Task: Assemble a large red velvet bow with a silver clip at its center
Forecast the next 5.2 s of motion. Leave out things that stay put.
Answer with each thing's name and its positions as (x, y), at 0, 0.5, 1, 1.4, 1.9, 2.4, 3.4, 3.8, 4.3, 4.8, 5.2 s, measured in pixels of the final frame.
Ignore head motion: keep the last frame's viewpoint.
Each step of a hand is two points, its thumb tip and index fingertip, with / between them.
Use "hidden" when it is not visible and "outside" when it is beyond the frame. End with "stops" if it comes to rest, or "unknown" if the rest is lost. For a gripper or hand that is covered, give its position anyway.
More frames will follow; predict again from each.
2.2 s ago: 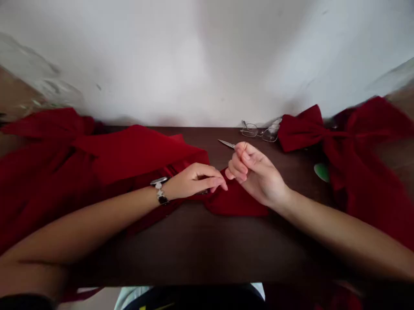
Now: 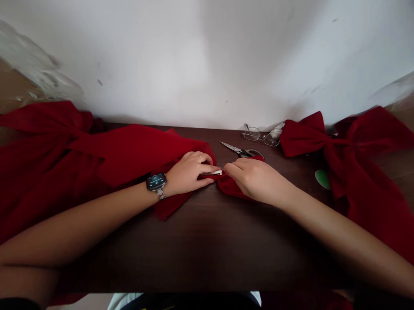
red velvet bow with silver clip: (215, 177) (214, 177) (214, 177) (215, 176) (214, 177) (214, 177) (214, 173) (206, 158) (212, 137) stops
left hand: (215, 179)/(220, 172) (215, 180)/(218, 174) (215, 180)/(215, 176) (215, 180)/(220, 174) (212, 175)/(208, 174) (212, 176)/(208, 174) (208, 169)/(208, 169) (203, 156)/(203, 155) (206, 188)/(198, 197) (220, 195)/(221, 190) (224, 203)/(222, 202)
right hand: (234, 173)/(232, 178) (227, 174)/(227, 177) (220, 174)/(219, 175) (230, 166)/(226, 173) (221, 175)/(225, 180) (225, 178)/(226, 183) (240, 173)/(231, 163) (228, 171)/(223, 171) (230, 206)/(214, 186) (247, 218)/(222, 180) (248, 218)/(222, 175)

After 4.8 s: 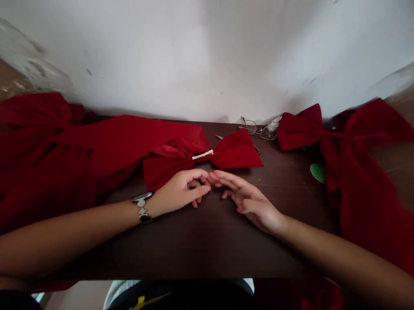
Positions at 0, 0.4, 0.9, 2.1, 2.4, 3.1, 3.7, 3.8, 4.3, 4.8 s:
sewing needle with thread: hidden hidden hidden hidden (213, 166) (212, 164) (209, 153) (208, 153) (210, 156) (209, 158)
left hand: (213, 188)/(215, 184) (217, 196)/(215, 195) (205, 173)/(205, 175) (213, 163)/(211, 167) (214, 164)/(211, 167) (209, 159)/(209, 158) (206, 151)/(207, 150) (206, 149)/(205, 149) (208, 155)/(208, 155) (209, 161)/(207, 162)
right hand: (240, 211)/(216, 174) (241, 211)/(216, 169) (233, 197)/(220, 179) (211, 174)/(211, 171) (214, 168)/(214, 172) (214, 167)/(214, 172) (213, 161)/(211, 163) (212, 162)/(210, 164) (214, 159)/(212, 162) (211, 157)/(211, 159)

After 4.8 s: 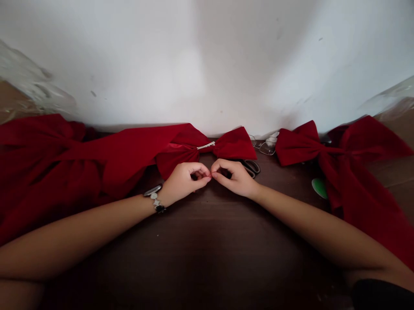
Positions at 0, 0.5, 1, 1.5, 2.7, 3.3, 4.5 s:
left hand: (212, 179)/(210, 180) (209, 175)/(208, 177) (210, 175)/(209, 177) (209, 177)/(208, 177) (209, 174)/(211, 175) (211, 176)/(206, 169) (207, 177)/(205, 170)

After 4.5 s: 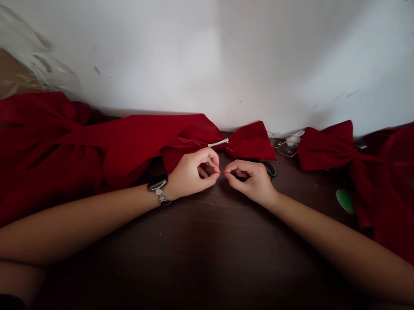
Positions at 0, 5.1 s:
left hand: (218, 175)/(217, 167) (222, 174)/(222, 183)

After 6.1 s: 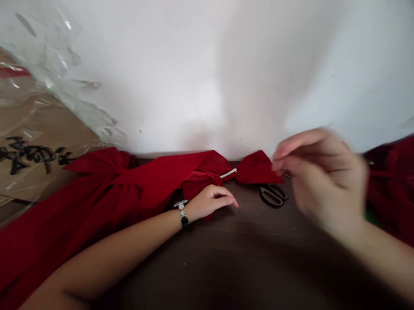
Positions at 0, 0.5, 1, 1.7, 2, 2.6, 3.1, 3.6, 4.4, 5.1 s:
sewing needle with thread: hidden (235, 196) hidden hidden hidden (236, 200) (235, 202) (234, 204) (235, 201) (237, 194)
left hand: (235, 201)/(238, 209) (230, 188)/(233, 196) (232, 194)/(236, 201) (234, 189)/(240, 197) (233, 191)/(241, 197) (235, 194)/(235, 199) (234, 198)/(228, 199) (232, 205)/(233, 205) (233, 203)/(231, 204) (236, 197)/(238, 192)

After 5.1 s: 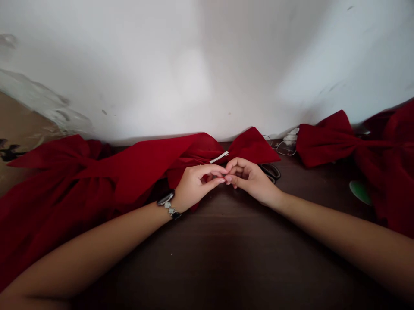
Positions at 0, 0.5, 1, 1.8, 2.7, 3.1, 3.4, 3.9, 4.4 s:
sewing needle with thread: (225, 177) (222, 162) (223, 165) (224, 163) (224, 163) (224, 161) (225, 161) (224, 161) (221, 165)
left hand: (225, 181)/(227, 175) (222, 163)/(223, 163) (222, 165)/(223, 164) (219, 167)/(218, 159) (219, 169)/(219, 163) (220, 168)/(223, 164) (221, 168)/(226, 167) (223, 162)/(223, 175) (219, 158)/(218, 168)
right hand: (224, 179)/(228, 173) (223, 163)/(224, 160) (224, 166)/(225, 165) (227, 164)/(228, 165) (225, 165)/(226, 168) (226, 162)/(226, 165) (226, 161)/(226, 164) (226, 162)/(226, 166) (223, 168)/(224, 173)

